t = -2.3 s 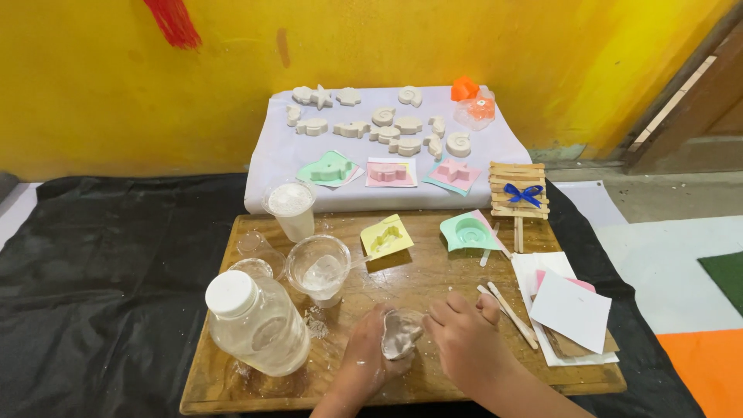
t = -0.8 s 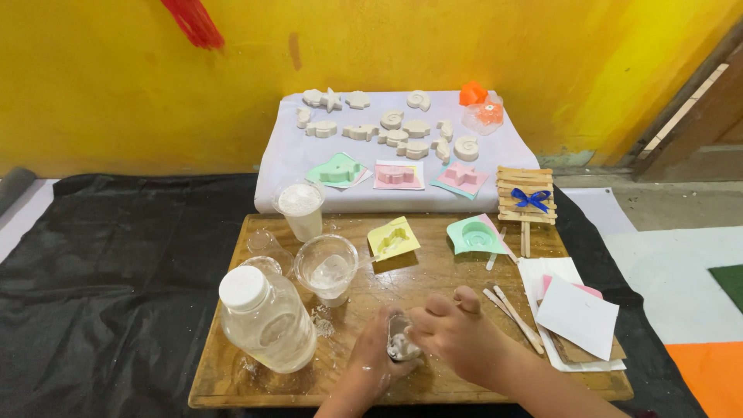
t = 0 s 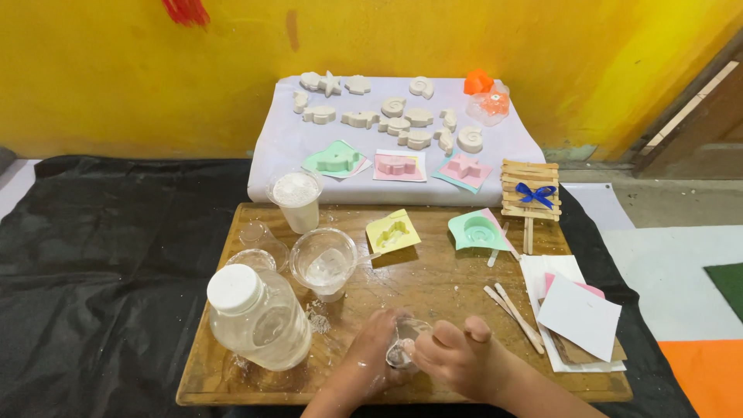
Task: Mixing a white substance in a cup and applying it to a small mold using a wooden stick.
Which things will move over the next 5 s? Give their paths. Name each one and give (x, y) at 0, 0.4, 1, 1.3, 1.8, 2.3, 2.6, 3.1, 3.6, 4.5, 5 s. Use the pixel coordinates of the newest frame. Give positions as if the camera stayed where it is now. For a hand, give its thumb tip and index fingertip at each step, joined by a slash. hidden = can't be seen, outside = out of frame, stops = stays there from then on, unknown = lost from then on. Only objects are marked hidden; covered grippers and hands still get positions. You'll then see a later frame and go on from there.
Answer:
right hand: (425, 345)/(421, 354) (450, 342)/(440, 349) (428, 337)/(419, 349) (431, 336)/(434, 353) (427, 340)/(420, 348) (462, 352)/(437, 357) (426, 334)/(417, 343) (458, 349)/(436, 353) (435, 332)/(436, 351) (446, 335)/(439, 351) (426, 335)/(414, 342)

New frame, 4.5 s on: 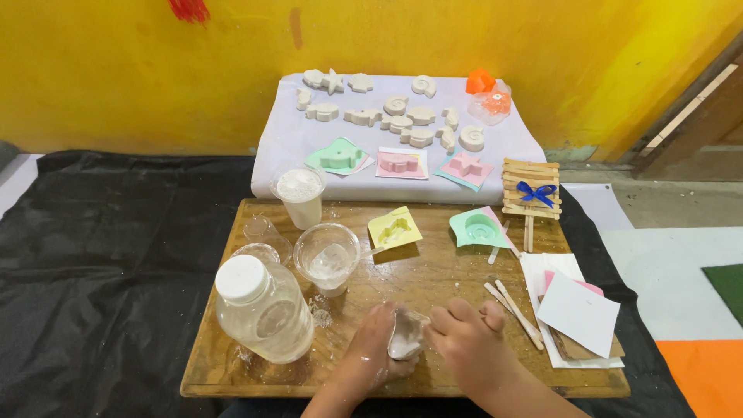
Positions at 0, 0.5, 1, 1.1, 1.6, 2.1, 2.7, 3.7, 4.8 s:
wooden stirring stick: (417, 338) (419, 341) (421, 343) (420, 347) (420, 347) (420, 347) (411, 327) (405, 329) hidden
right hand: (448, 330)/(440, 346) (428, 330)/(416, 336) (470, 351)/(442, 357) (468, 349)/(432, 352) (434, 332)/(424, 339) (460, 343)/(430, 349) (448, 327)/(438, 340) (440, 330)/(428, 340) (420, 334)/(416, 342)

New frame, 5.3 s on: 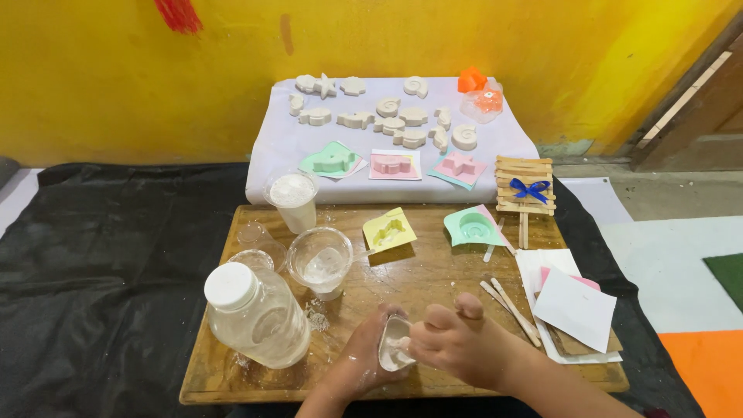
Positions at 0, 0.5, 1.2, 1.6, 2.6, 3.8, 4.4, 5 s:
small clear plastic mixing cup: (395, 344) (392, 348) (391, 336) (391, 340) (388, 328) (377, 318) (377, 323) (399, 329)
wooden stirring stick: (401, 344) (399, 344) (397, 344) (397, 326) (403, 323) (397, 300) (397, 300) (413, 321)
yellow mold: (389, 230) (389, 230) (389, 230) (389, 230) (389, 230) (389, 230) (406, 257) (433, 332)
left hand: (415, 365)/(405, 318) (416, 361)/(409, 317) (407, 361)/(398, 309) (410, 356)/(400, 317) (382, 311)/(386, 313) (386, 323)/(375, 300) (392, 330)/(372, 305) (401, 328)/(392, 300)
right hand: (444, 338)/(426, 352) (418, 340)/(416, 343) (425, 337)/(417, 346) (422, 323)/(419, 342) (447, 321)/(428, 334) (421, 254)/(405, 234) (426, 259)/(423, 241) (446, 310)/(423, 294)

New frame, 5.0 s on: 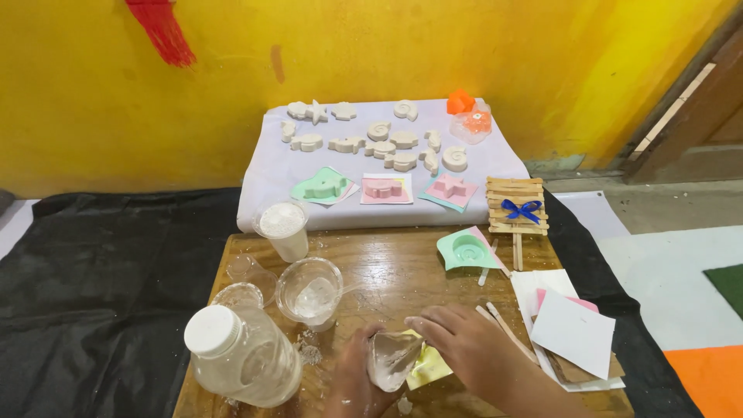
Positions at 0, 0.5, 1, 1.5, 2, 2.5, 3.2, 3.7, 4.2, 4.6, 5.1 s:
small clear plastic mixing cup: (392, 360) (406, 359) (398, 353) (397, 350) (402, 350) (411, 351) (417, 350) (419, 348) (421, 357) (418, 357) (429, 351)
wooden stirring stick: (406, 352) (402, 343) (410, 355) (409, 343) (413, 333) (424, 338) (422, 329) (430, 334) (434, 343) (435, 344) (442, 337)
left hand: (395, 358)/(385, 329) (418, 383)/(406, 332) (407, 383)/(398, 331) (408, 381)/(391, 325) (399, 389)/(396, 329) (399, 381)/(404, 327) (392, 368)/(409, 333) (393, 364)/(411, 333) (401, 374)/(415, 348) (394, 362)/(413, 342) (390, 352)/(422, 335)
right hand: (438, 341)/(414, 324) (432, 337)/(417, 338) (443, 342)/(427, 345) (446, 328)/(429, 338) (448, 322)/(433, 326) (464, 334)/(444, 334) (459, 330)/(445, 330) (461, 336)/(446, 331) (462, 345)/(451, 340) (462, 348)/(453, 347) (479, 344)/(461, 344)

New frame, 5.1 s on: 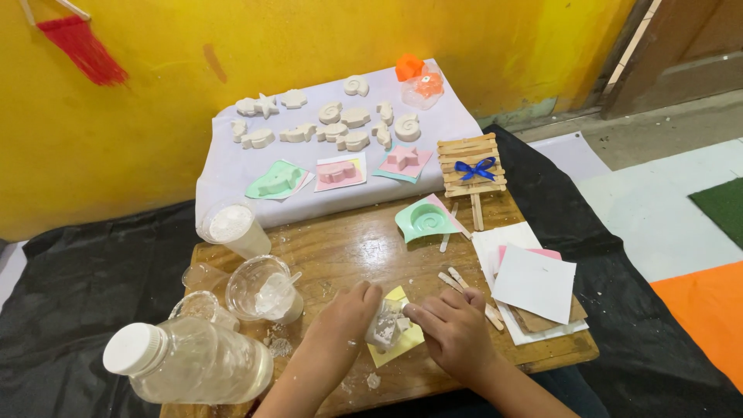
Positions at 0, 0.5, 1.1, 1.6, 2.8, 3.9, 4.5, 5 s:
small clear plastic mixing cup: (384, 324) (391, 320) (391, 323) (387, 326) (364, 327) (348, 330) (353, 338) (354, 341)
wooden stirring stick: (397, 309) (407, 310) (409, 316) (414, 321) (409, 334) (407, 328) (417, 323) (424, 316)
left hand: (347, 332)/(375, 310) (357, 321)/(380, 303) (348, 332)/(381, 302) (340, 335)/(375, 304) (347, 346)/(353, 302) (333, 306)/(349, 308) (361, 333)/(353, 317) (373, 348)/(355, 316)
right hand: (421, 312)/(406, 314) (425, 310)/(416, 309) (420, 317)/(414, 313) (443, 326)/(428, 317) (439, 332)/(433, 327) (441, 323)/(430, 320) (449, 318)/(439, 313) (459, 310)/(450, 310)

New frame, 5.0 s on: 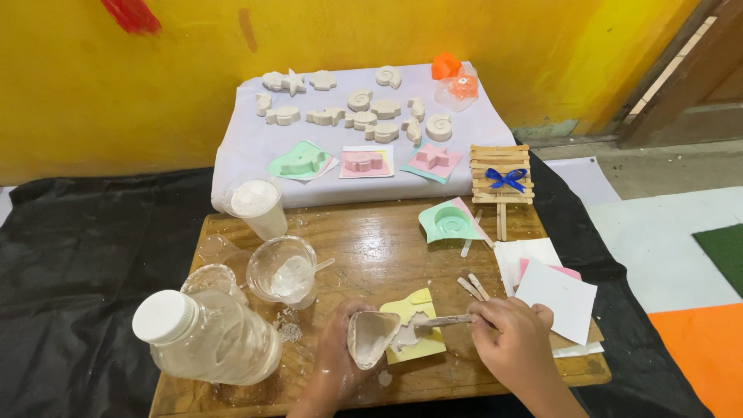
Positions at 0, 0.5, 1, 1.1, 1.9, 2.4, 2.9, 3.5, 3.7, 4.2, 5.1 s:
small clear plastic mixing cup: (370, 337) (374, 336) (375, 336) (375, 336) (374, 336) (376, 338) (393, 327) (400, 328) (395, 328) (384, 326) (388, 329)
wooden stirring stick: (442, 320) (448, 324) (441, 316) (442, 317) (418, 328) (383, 340) (409, 315) (421, 313) (424, 322) (412, 327) (426, 333)
left hand: (388, 347)/(373, 312) (390, 346)/(374, 310) (391, 345)/(374, 312) (390, 343)/(375, 310) (392, 342)/(372, 311) (387, 346)/(375, 308) (383, 334)/(388, 300) (375, 327)/(394, 303) (366, 328)/(392, 300) (348, 334)/(382, 305) (354, 330)/(382, 310)
right hand: (480, 319)/(470, 317) (484, 327)/(476, 327) (477, 318)/(469, 319) (476, 320)/(468, 322) (454, 331)/(445, 327) (414, 341)/(402, 341) (445, 321)/(424, 318) (449, 320)/(431, 318) (450, 327)/(431, 322) (445, 334)/(425, 331) (469, 329)/(449, 328)

